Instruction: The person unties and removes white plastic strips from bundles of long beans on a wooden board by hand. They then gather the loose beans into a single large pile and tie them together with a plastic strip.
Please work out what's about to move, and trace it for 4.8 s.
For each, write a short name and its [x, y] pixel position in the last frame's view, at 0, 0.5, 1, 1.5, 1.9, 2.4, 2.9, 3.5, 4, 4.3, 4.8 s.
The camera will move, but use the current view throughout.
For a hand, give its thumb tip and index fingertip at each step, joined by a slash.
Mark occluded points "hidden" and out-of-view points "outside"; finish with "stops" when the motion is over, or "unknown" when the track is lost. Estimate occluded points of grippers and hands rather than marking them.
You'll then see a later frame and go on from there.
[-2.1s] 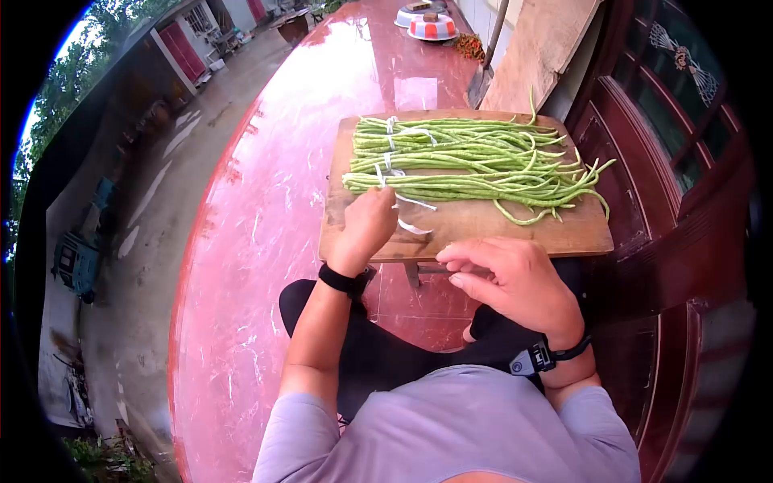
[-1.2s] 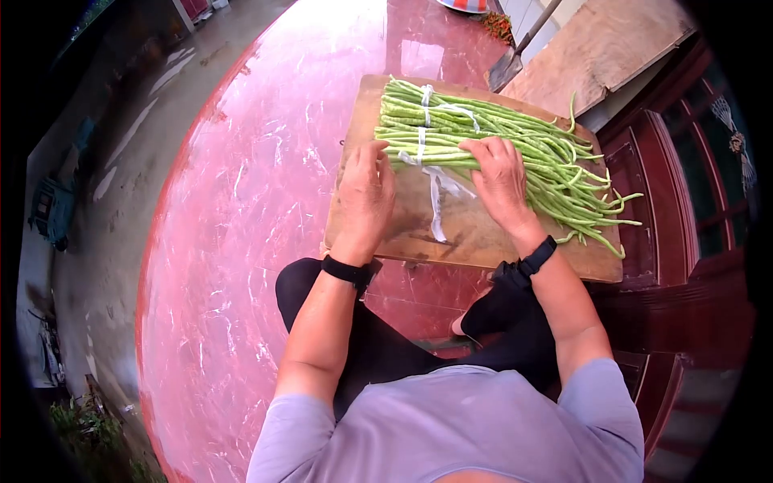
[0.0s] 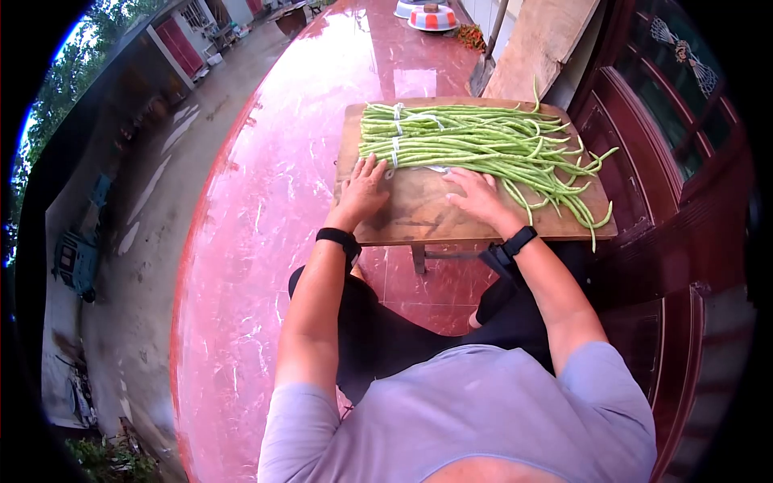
bundle of long green beans: [465, 115] [465, 115] [465, 115] [465, 115] [465, 115] [465, 115] [453, 116] [450, 114] stops
left hand: [382, 196]/[383, 165] [529, 279]/[532, 277] [498, 300]/[501, 298] [492, 283]/[496, 283] [483, 274]/[493, 274] [402, 179]/[439, 176] [370, 166]/[402, 155] [382, 163]/[407, 154] [377, 163]/[390, 157] [367, 174]/[359, 170] [383, 176]/[376, 170]
right hand: [449, 197]/[447, 177] [504, 271]/[493, 269] [662, 263]/[669, 256] [634, 149]/[640, 140] [619, 54]/[617, 58] [421, 124]/[419, 115] [396, 113]/[394, 104] [397, 115]/[404, 114] [394, 107]/[397, 106] [411, 163]/[412, 158] [439, 174]/[445, 172]

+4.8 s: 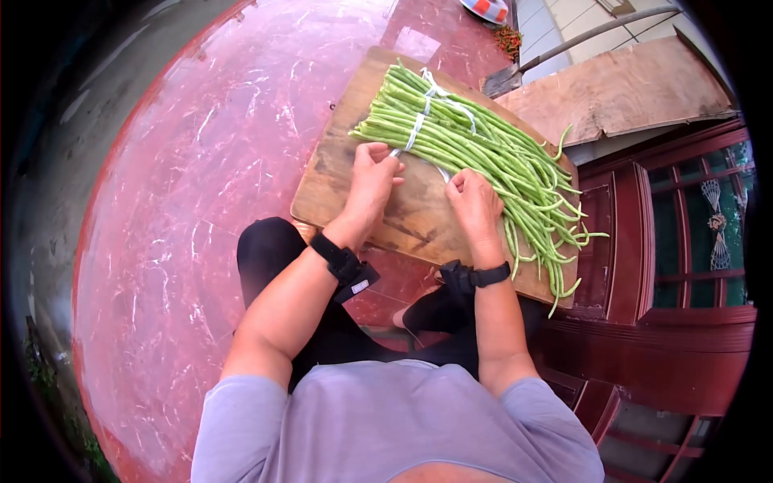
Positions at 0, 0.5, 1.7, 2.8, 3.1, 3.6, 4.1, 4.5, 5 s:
bundle of long green beans: [471, 157] [467, 164] [462, 200] [458, 192] [455, 185] [459, 174] [459, 195] [478, 205] [471, 203]
white plastic strip: [413, 138] [424, 162] [445, 203] [424, 184] [438, 171] [458, 157] [567, 165] [619, 245] [557, 269]
left hand: [396, 160]/[385, 145] [389, 133]/[378, 144] [404, 133]/[401, 126] [411, 144]/[399, 135] [408, 147]/[402, 137] [408, 143]/[418, 134] [400, 143]/[373, 129] [397, 149]/[345, 109] [432, 185]/[426, 157]
right hand: [452, 183]/[458, 184] [460, 171]/[452, 172] [490, 251]/[496, 238] [443, 147]/[436, 157] [462, 135]/[459, 141] [499, 120]/[487, 104] [616, 171]/[601, 153] [668, 227]/[661, 213] [570, 246]/[571, 261]

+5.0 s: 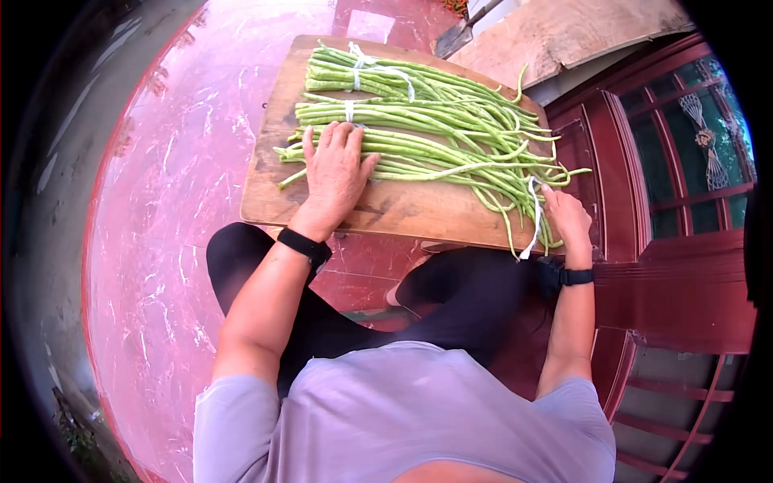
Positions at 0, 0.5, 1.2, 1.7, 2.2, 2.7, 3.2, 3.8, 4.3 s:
bundle of long green beans: [417, 163] [404, 162] [397, 162] stops
bundle of long green beans: [423, 121] [417, 116] [417, 109] [420, 107] [415, 105] [419, 118] [413, 124] [409, 126] [416, 130]
white plastic strip: [535, 215] [526, 200] stops
white plastic strip: [349, 111] [349, 111] [349, 111] [362, 113] [360, 116] [365, 132] [401, 138] [511, 106] [571, 213]
left hand: [373, 155]/[359, 128] [362, 147]/[353, 144] [338, 136]/[328, 124] [344, 114]/[343, 113] [349, 107]/[352, 102] [345, 100]/[342, 105] [341, 102]/[343, 104] [328, 110]/[315, 97] [335, 118]/[314, 91]
right hand: [546, 188]/[552, 204] [405, 137]/[403, 121] [370, 114]/[366, 79] [376, 111]/[369, 87] [381, 113]/[392, 93] [373, 141]/[374, 151] [468, 177]/[468, 191] [647, 147]/[630, 117] [600, 171]/[594, 180]

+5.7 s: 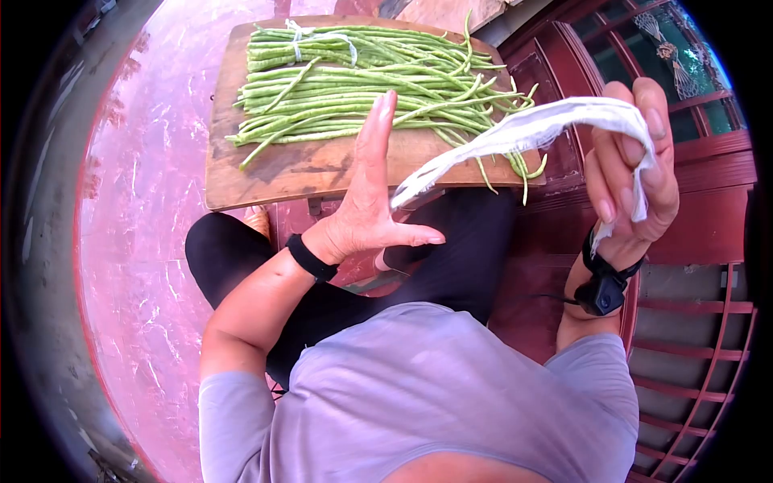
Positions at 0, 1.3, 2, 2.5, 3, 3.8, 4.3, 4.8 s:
bundle of long green beans: [368, 54] [368, 54] [357, 53] [367, 65] [359, 71] [352, 78] stops
white plastic strip: [537, 124] [452, 250] stops
white plastic strip: [543, 118] [456, 251] stops
white plastic strip: [310, 42] [310, 42] [310, 42] [310, 42] [310, 42] [293, 85] [302, 92] [300, 86]
left hand: [443, 232]/[394, 106] [313, 114]/[298, 80] [306, 106]/[288, 76] [294, 96]/[276, 61] [303, 91]/[276, 68] [294, 102]/[278, 87] stops
right hand: [653, 168]/[651, 122] [381, 68]/[373, 55] [315, 58]/[313, 41] [315, 80]/[312, 57] [315, 105]/[311, 65] [298, 89]/[297, 84] [317, 59]/[311, 53] [315, 65]/[314, 60]

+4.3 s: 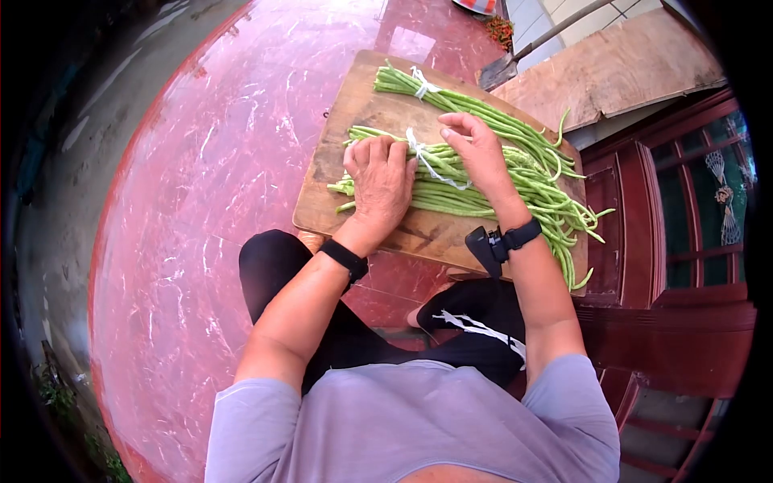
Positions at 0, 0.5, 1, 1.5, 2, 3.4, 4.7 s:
bundle of long green beans: [465, 163] [463, 163] [460, 142] [466, 143] [505, 179] hidden hidden
white plastic strip: [423, 157] [425, 153] [485, 125] [594, 191] [541, 299] [533, 408] [485, 338]
left hand: [411, 164]/[406, 147] [412, 162]/[406, 146] [411, 159]/[401, 127] [415, 153]/[406, 133] [431, 184]/[442, 178] [554, 437]/[523, 432] [472, 194]/[476, 158]
right hand: [444, 131]/[440, 122] [444, 138]/[444, 132] [554, 118]/[549, 111] [695, 266]/[694, 252] [580, 360]/[579, 356] [580, 369]/[564, 343] [608, 243]/[609, 231]

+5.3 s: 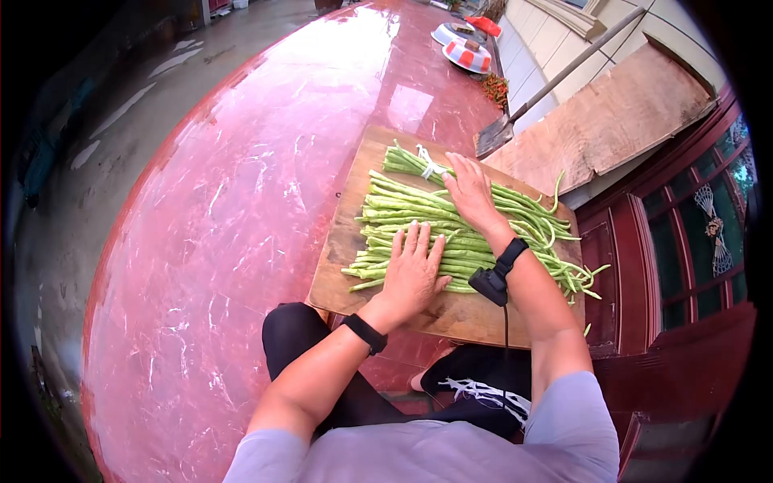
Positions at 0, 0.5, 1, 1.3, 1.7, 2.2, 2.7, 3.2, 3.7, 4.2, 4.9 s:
bundle of long green beans: [481, 186] [477, 195] [477, 213] [477, 210] [472, 202] [470, 184] stops
white plastic strip: [429, 164] [429, 164] [434, 204] [427, 203] [405, 186] [413, 174] [552, 203] [548, 386] [458, 378] stops
left hand: [446, 277]/[442, 235] [440, 251]/[433, 223] [440, 229]/[436, 206] [388, 194]/[407, 207] [343, 192]/[381, 198] [418, 234]/[400, 187] [439, 255]/[406, 194] [498, 400]/[494, 400] [461, 385]/[470, 375] [473, 343]/[461, 348] [424, 316]/[428, 315]
right hand: [446, 179]/[451, 157] [440, 189]/[450, 173] [453, 222]/[447, 202] [452, 217]/[447, 198] [443, 210]/[445, 190] [435, 188]/[437, 190] [610, 238]/[598, 224] [591, 395]/[591, 391] [547, 416]/[561, 408] [526, 411]/[526, 403] [443, 301]/[445, 290]

